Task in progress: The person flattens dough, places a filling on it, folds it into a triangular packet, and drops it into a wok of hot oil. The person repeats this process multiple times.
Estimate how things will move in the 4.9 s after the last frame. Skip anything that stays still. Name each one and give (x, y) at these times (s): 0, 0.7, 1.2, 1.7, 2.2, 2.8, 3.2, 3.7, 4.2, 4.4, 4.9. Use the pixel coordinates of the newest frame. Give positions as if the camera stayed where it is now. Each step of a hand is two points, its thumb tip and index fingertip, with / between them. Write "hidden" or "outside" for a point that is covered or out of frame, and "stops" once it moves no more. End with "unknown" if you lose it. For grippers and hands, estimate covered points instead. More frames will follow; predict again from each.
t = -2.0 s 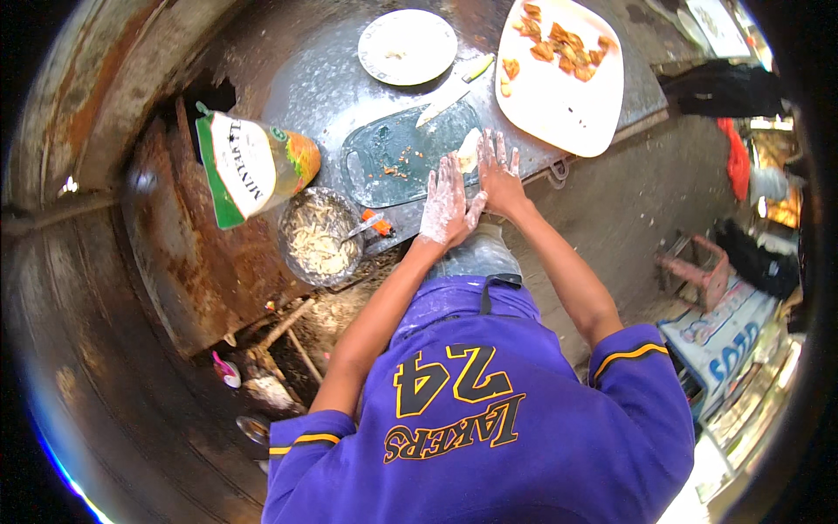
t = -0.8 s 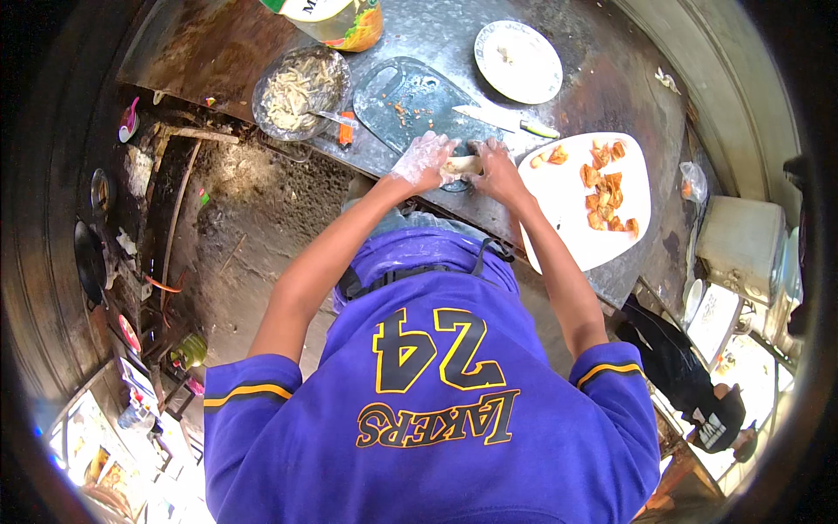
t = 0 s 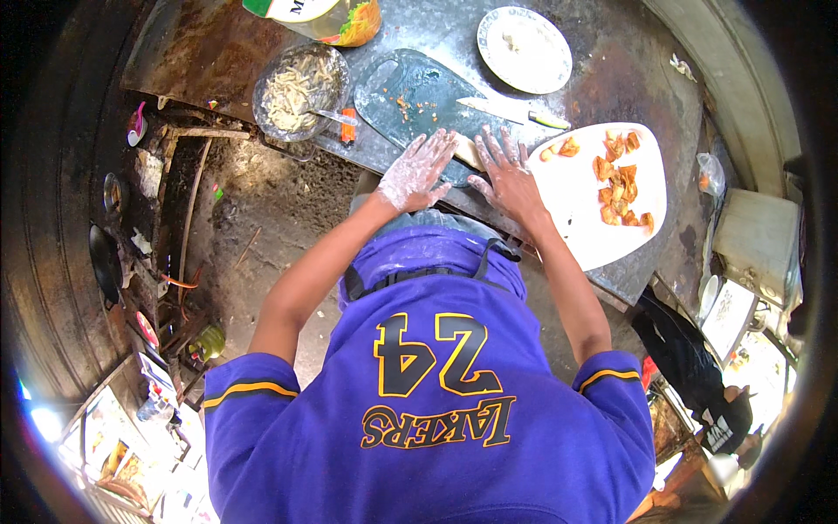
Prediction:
folded dough packet: (466, 151) (459, 148) (466, 151) (470, 153) (467, 151) (466, 155) (469, 154) (476, 152) (461, 168) (439, 159) (346, 182)
left hand: (447, 183)/(454, 142) (444, 165)/(438, 154) (451, 152)/(444, 146) (455, 162)/(449, 149) (456, 163)/(447, 149) (451, 159)/(432, 149) (470, 150)/(439, 146) (474, 148)/(459, 141) (454, 164)/(449, 154) (427, 157)/(427, 144) (323, 195)/(324, 178)
right hand: (472, 176)/(480, 140) (476, 177)/(460, 131) (496, 168)/(445, 139) (477, 124)/(445, 142) (480, 117)/(441, 130) (462, 129)/(444, 133) (452, 118)/(451, 112) (396, 58)/(393, 47) (457, 129)/(449, 114) (452, 158)/(452, 147) (352, 191)/(350, 176)

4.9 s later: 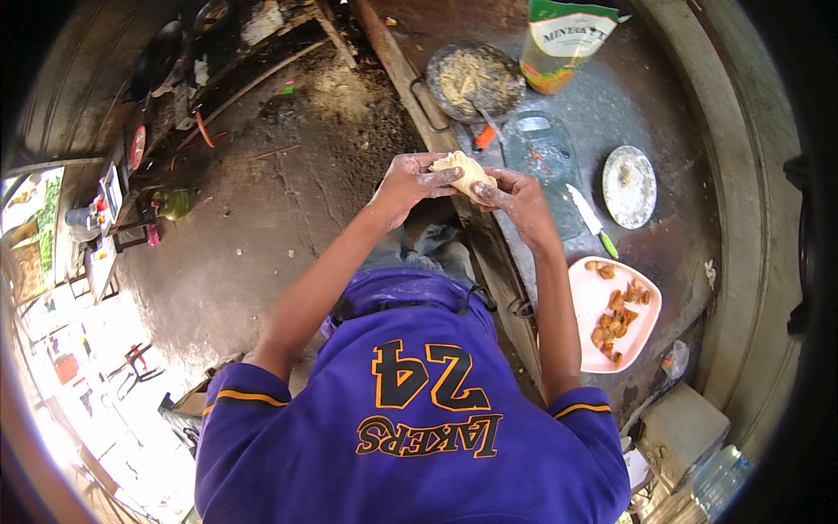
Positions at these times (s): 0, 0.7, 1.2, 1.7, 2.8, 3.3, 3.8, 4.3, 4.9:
folded dough packet: (465, 176) (270, 218) (195, 209) (145, 189) (160, 78) (166, 71) stops
long metal spatula: hidden hidden hidden (134, 100) (134, 100) (134, 100) (160, 76) (142, 76) (141, 78)
left hand: (455, 172)/(454, 159) (252, 219)/(260, 211) (186, 218)/(195, 210) (136, 195)/(144, 189) (126, 176)/(135, 168) (128, 172)/(136, 166) (133, 152)/(142, 148) stops
right hand: (477, 187)/(475, 174) (261, 215)/(267, 212) (184, 212)/(185, 195) (138, 185)/(144, 182) (154, 80)/(156, 77) (160, 83)/(162, 78) (183, 103)/(194, 98) (170, 98)/(172, 105) (170, 103)/(171, 105)

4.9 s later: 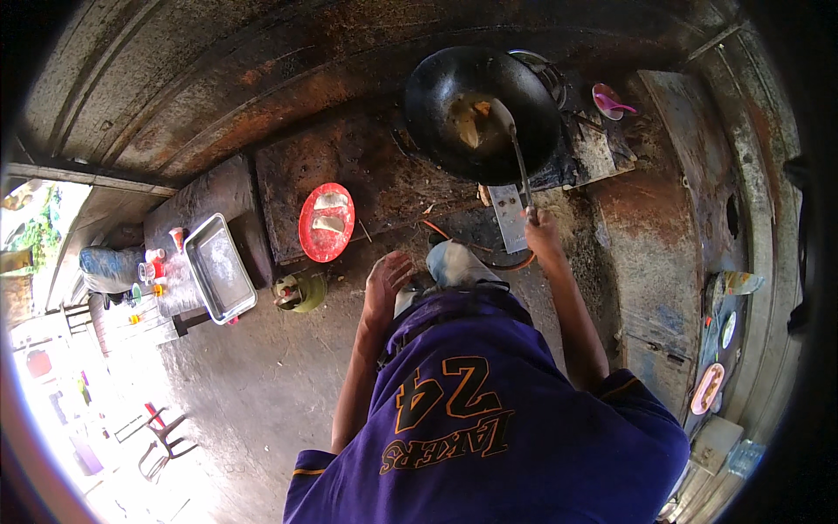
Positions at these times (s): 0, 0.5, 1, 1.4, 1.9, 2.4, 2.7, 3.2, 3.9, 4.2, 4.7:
long metal spatula: (516, 149) (529, 147) (503, 140) (521, 133) (601, 133) (611, 100) (591, 102) (615, 95) (560, 135) (532, 145) (496, 143)
golden fried packet: (482, 109) (489, 113) (470, 97) (490, 80) (570, 77) (568, 65) (545, 90) stops
left hand: (385, 260)/(398, 252) (380, 258)/(394, 250) (381, 256)/(392, 249) (380, 257)/(392, 250) (401, 286)/(413, 283) (431, 300)/(438, 294) (445, 308)/(449, 301) (447, 305)/(451, 299) (442, 295)/(450, 286) (414, 291)/(425, 281) (378, 278)/(391, 271)
right hand: (527, 218)/(524, 220) (548, 193)/(538, 201) (535, 183)/(520, 188) (557, 182)/(541, 187) (623, 181)/(607, 181) (617, 134)/(607, 137) (591, 134)/(594, 139) (611, 130)/(600, 137) (574, 168)/(569, 176) (557, 176)/(550, 184) (540, 199)/(540, 201)

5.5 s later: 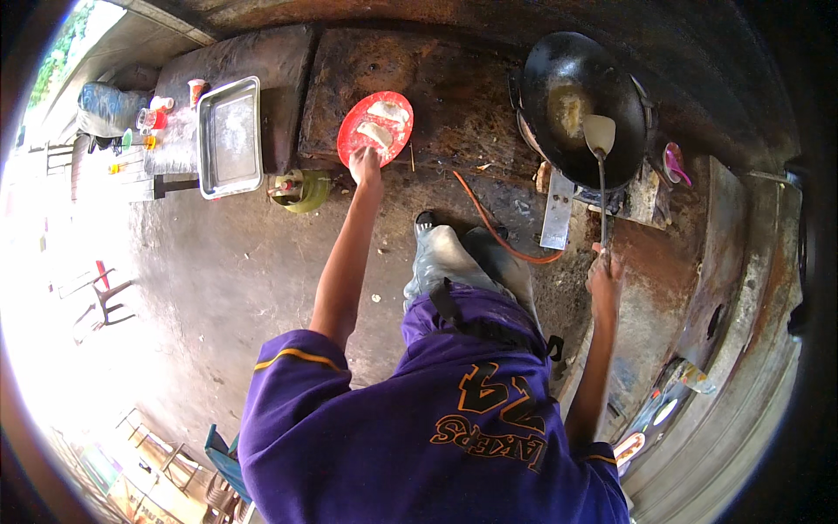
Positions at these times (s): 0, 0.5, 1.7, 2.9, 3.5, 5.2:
long metal spatula: (601, 173) (609, 210) (623, 180) (639, 180) (631, 157) (577, 182)
folded dough packet: (375, 134) (373, 132) (435, 112) (569, 121) stops
left hand: (369, 145)/(366, 145) (369, 122)/(378, 125) (428, 117)/(418, 104) (438, 217)/(429, 200) (358, 281)/(345, 276) (338, 253)/(339, 251)
right hand: (602, 250)/(593, 246) (592, 292)/(581, 287) (599, 259)/(591, 249) (622, 250)/(617, 251) (606, 223)/(609, 227) (592, 252)/(589, 247)

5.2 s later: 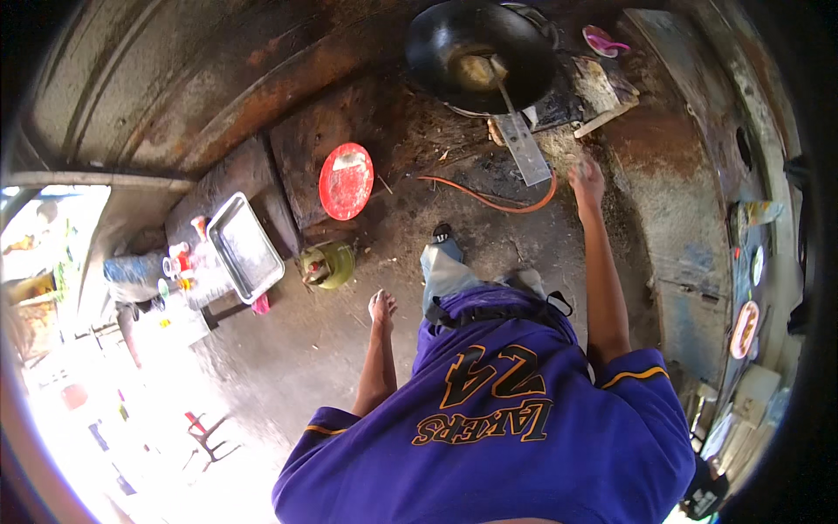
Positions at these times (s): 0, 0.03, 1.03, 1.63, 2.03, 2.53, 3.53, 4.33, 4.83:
floured dough ball: hidden hidden hidden hidden hidden (744, 251) (753, 265) (739, 280) (733, 282)
left hand: (379, 293)/(380, 292) (379, 290)/(380, 288) (546, 234)/(540, 233) (637, 225)/(632, 225) (596, 245)/(590, 247) (670, 247)/(661, 241) (763, 256)/(758, 263) (751, 266)/(744, 271) (743, 276)/(741, 265)
right hand: (576, 158)/(573, 156) (584, 174)/(581, 173) (583, 360)/(583, 359) (668, 343)/(666, 341) (734, 297)/(732, 296) (742, 252)/(744, 247) (751, 268)/(754, 268) (737, 282)/(734, 278) (735, 288)/(735, 286)

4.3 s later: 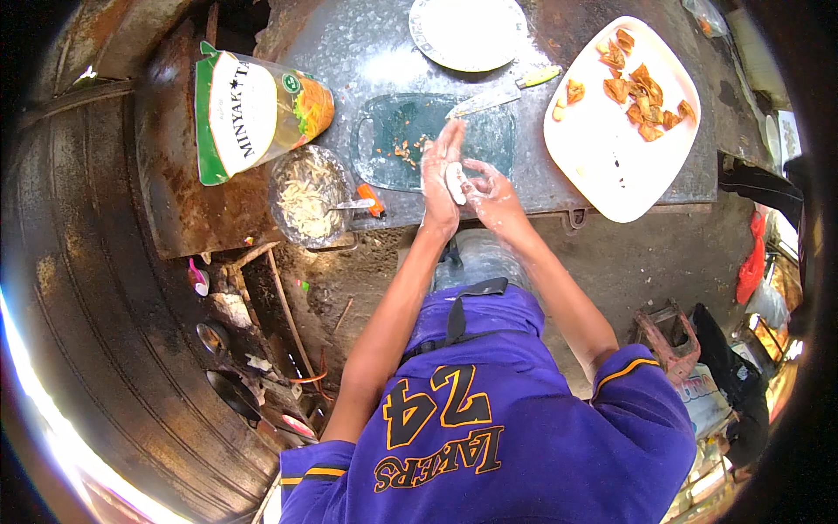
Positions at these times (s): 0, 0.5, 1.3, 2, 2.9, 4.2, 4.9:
floured dough ball: (456, 182) (480, 155) (484, 150) (488, 146) (483, 153) stops
left hand: (424, 142)/(457, 124) (438, 189)/(426, 158) (439, 205)/(430, 191) (444, 201)/(432, 184) (442, 196)/(432, 178) (446, 193)/(433, 172) (449, 190)/(436, 169)
right hand: (459, 186)/(460, 169) (499, 149)/(500, 136) (413, 151)/(406, 114) (410, 148)/(405, 108) (464, 105)/(461, 79) (448, 117)/(448, 88) (440, 120)/(436, 93)

